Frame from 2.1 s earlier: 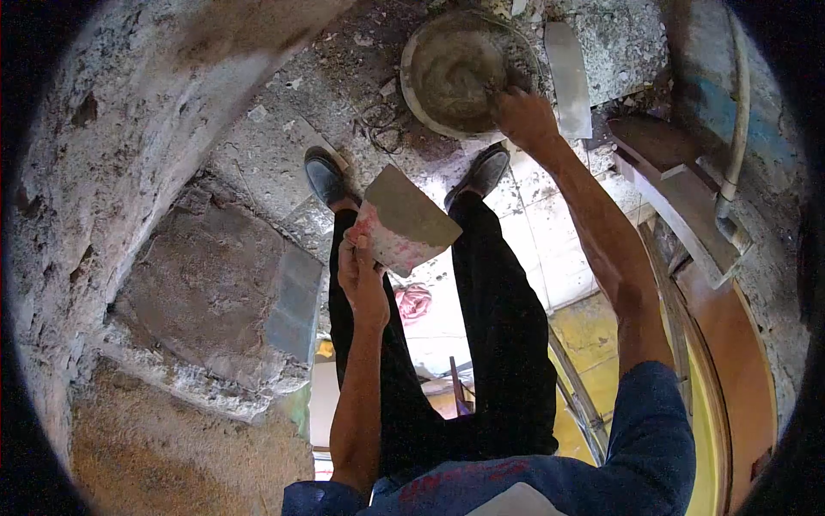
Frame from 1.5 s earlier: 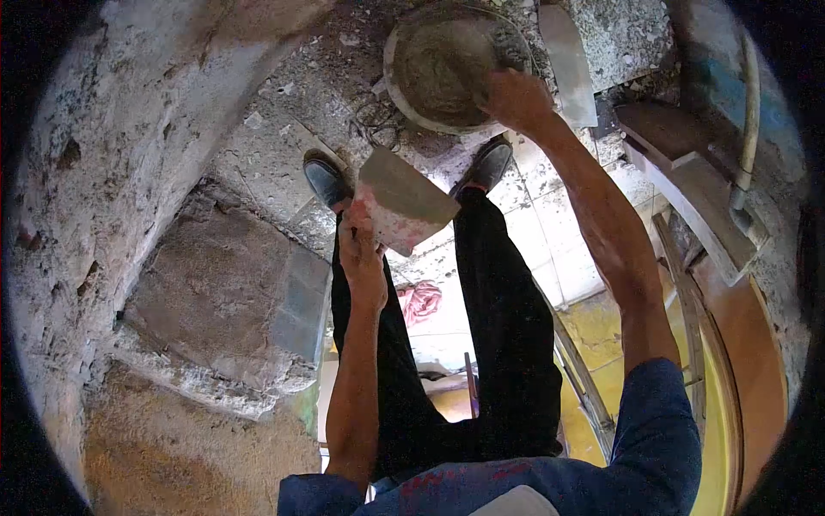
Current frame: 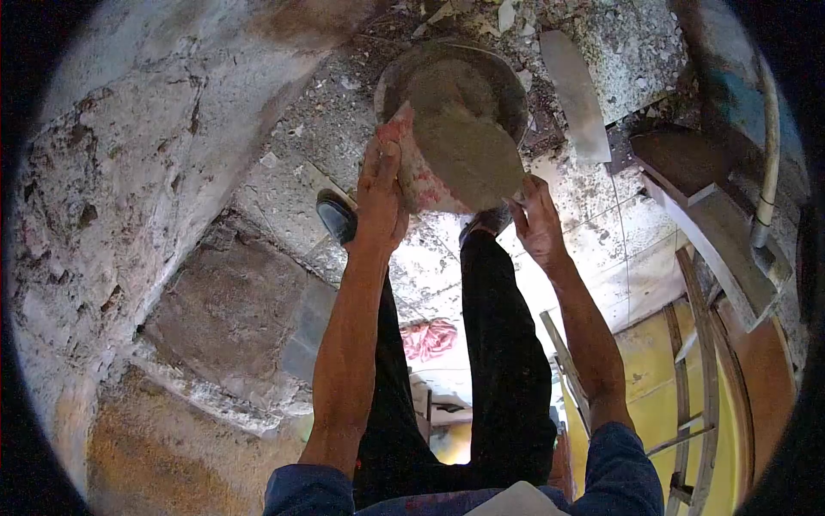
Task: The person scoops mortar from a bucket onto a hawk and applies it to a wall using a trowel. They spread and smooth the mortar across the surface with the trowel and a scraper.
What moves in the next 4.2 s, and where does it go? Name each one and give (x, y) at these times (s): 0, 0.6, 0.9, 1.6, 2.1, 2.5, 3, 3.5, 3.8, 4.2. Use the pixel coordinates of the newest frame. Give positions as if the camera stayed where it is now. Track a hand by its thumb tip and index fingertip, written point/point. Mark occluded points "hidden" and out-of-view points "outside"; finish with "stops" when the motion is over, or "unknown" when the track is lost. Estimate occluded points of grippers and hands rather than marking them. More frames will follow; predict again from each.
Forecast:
pointed mortar trowel: (480, 161) (503, 130) (483, 132) (550, 155) (509, 123) (567, 177) hidden hidden hidden hidden
flat red-and-white scraper plate: (436, 165) (410, 164) (395, 169) (401, 169) (412, 175) (399, 172) hidden hidden hidden hidden
left hand: (393, 142)/(402, 122) (358, 157)/(361, 135) (342, 172)/(342, 151) (348, 188)/(348, 164) (360, 200)/(355, 177) (322, 218)/(315, 181) unknown
right hand: (515, 203)/(519, 173) (524, 196)/(533, 171) (510, 165)/(516, 174) (582, 181)/(595, 193) (553, 175)/(561, 157) (608, 233)/(614, 208) unknown

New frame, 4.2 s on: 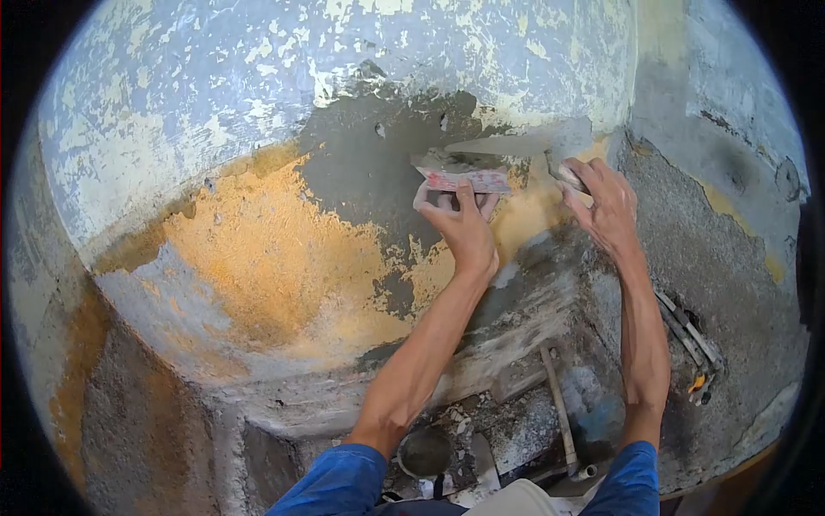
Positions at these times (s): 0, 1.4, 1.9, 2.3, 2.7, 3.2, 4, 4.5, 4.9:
pointed mortar trowel: (516, 144) (492, 125) (503, 120) (492, 119) (507, 102) (475, 112) (488, 128) (514, 117) (483, 123)
left hand: (466, 182)/(438, 180) (478, 167)/(445, 168) (478, 171)/(446, 173) (478, 170)/(445, 170) (477, 171)/(444, 171) stops
right hand: (569, 189)/(573, 166) (534, 145)/(541, 137) (547, 137)/(558, 130) (534, 140)/(543, 133) (550, 128)/(558, 124) (519, 132)/(525, 129) (534, 141)/(545, 144) (564, 130)/(581, 137) (525, 140)/(536, 141)

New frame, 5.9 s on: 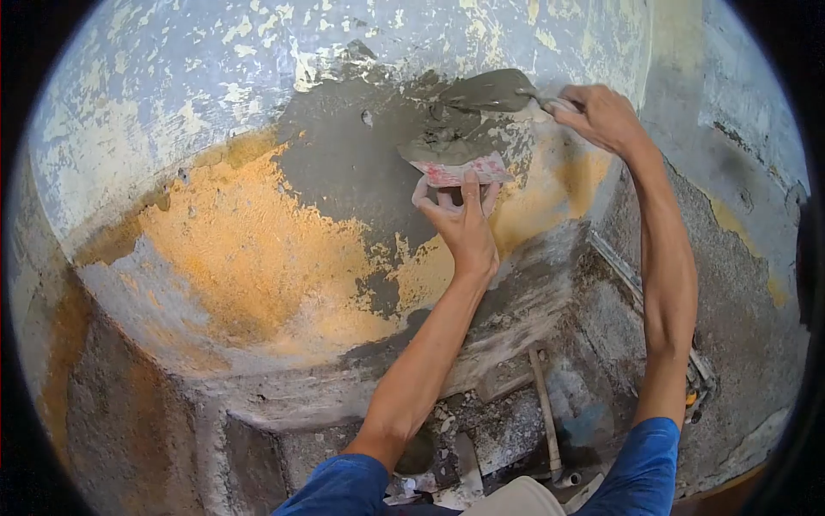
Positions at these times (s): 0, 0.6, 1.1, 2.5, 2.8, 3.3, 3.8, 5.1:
pointed mortar trowel: (501, 92) (504, 101) (505, 108) (486, 95) (503, 77) (471, 129) (464, 131) (410, 102)
flat red-and-white scraper plate: (455, 159) (455, 158) (455, 158) (453, 162) (455, 161) (455, 165) (442, 167) (352, 157)
left hand: (471, 176)/(435, 174) (472, 175)/(436, 173) (472, 174)/(437, 174) (470, 183)/(437, 179) (469, 184)/(438, 173) (469, 185)/(455, 170) (451, 189)/(441, 173) (357, 173)/(352, 160)
right hand: (555, 111)/(572, 109) (557, 125)/(572, 124) (556, 130)/(570, 129) (535, 126)/(547, 129) (543, 117)/(555, 124) (519, 165)/(533, 151) (522, 170)/(536, 155) (469, 109)/(497, 106)

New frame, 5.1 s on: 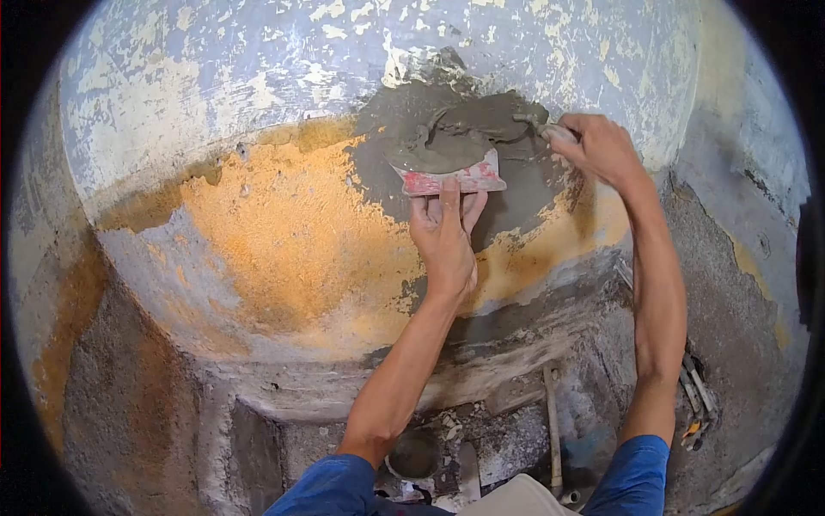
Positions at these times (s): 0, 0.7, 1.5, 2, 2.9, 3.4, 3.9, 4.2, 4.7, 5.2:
pointed mortar trowel: (496, 119) (502, 128) (535, 133) (515, 211) (420, 459) stops
flat red-and-white scraper plate: (446, 164) (444, 184) (440, 206) (446, 270) (415, 450) (411, 450) (403, 444) (434, 437) (502, 316) (527, 155)
left hand: (453, 181)/(443, 167) (450, 211)/(440, 195) (434, 234)/(434, 224) (431, 295)/(432, 289) (409, 456)/(410, 455) (406, 454)/(407, 452) (398, 454)/(395, 452) (432, 460)/(431, 455) (413, 414)/(423, 400) (156, 223)/(149, 204)
right hand: (553, 137)/(573, 138) (554, 163)/(568, 157) (574, 179)/(576, 191) (548, 270)/(547, 272) (425, 472)/(431, 466) (422, 474)/(427, 469) (427, 460)/(435, 454) (439, 452)/(435, 451) (519, 335)/(519, 329) (526, 150)/(530, 162)

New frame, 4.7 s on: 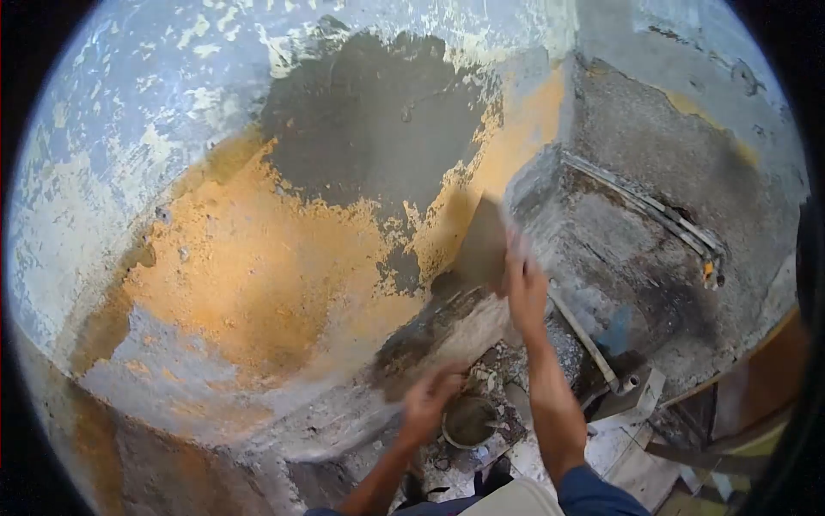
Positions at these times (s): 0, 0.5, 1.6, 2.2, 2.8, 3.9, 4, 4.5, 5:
flat red-and-white scraper plate: (487, 248) (440, 85) (449, 131) (434, 43) (412, 57) (251, 125) (196, 163) (238, 176) (280, 179)
left hand: (456, 382)/(457, 365) (118, 336)/(102, 322) (165, 332)/(138, 325) (177, 330)/(143, 322) (174, 329)/(140, 324) (176, 335)/(140, 328) (175, 336)/(140, 330) (176, 336)/(142, 327) (144, 232)/(98, 227)
right hand: (513, 256)/(509, 252) (437, 81)/(446, 91) (473, 116)/(468, 117) (440, 6)/(445, 11) (421, 34)/(431, 50) (238, 148)/(260, 162) (191, 201)/(210, 193) (246, 219)/(242, 186) (311, 212)/(275, 184)

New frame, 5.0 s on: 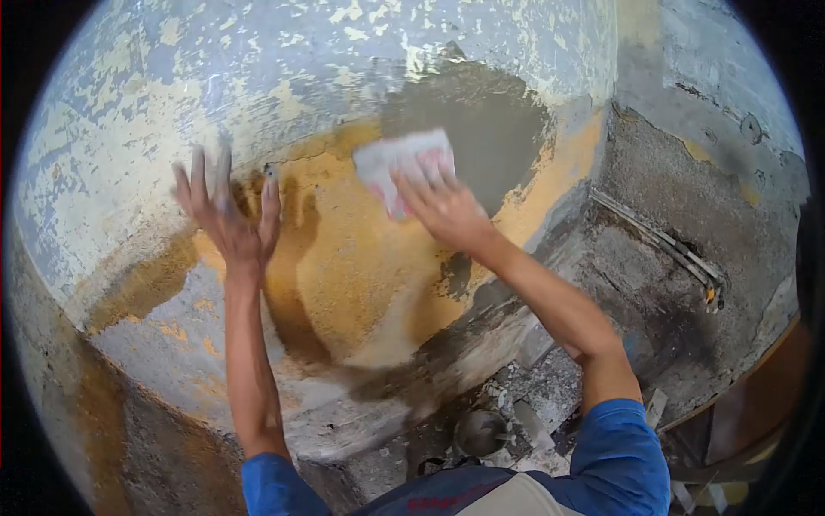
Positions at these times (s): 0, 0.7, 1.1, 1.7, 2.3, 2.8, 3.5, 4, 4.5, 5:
flat red-and-white scraper plate: (404, 168) (493, 165) (450, 142) (439, 213) (462, 232) (456, 256) (522, 181) (486, 222) (492, 199) (530, 122)
left hand: (269, 178)/(225, 152) (306, 118)/(279, 76) (307, 120)/(278, 77) (311, 120)/(277, 78) (311, 124)/(282, 78) (308, 120)/(273, 77) unknown
right hand: (423, 202)/(402, 170) (513, 182)/(490, 161) (457, 172)/(447, 146) (440, 238)/(435, 212) (467, 248)/(463, 221) (471, 272)/(458, 248) (534, 210)/(532, 190) (500, 243)/(491, 227) (502, 219)/(498, 199) (542, 89)/(543, 97)

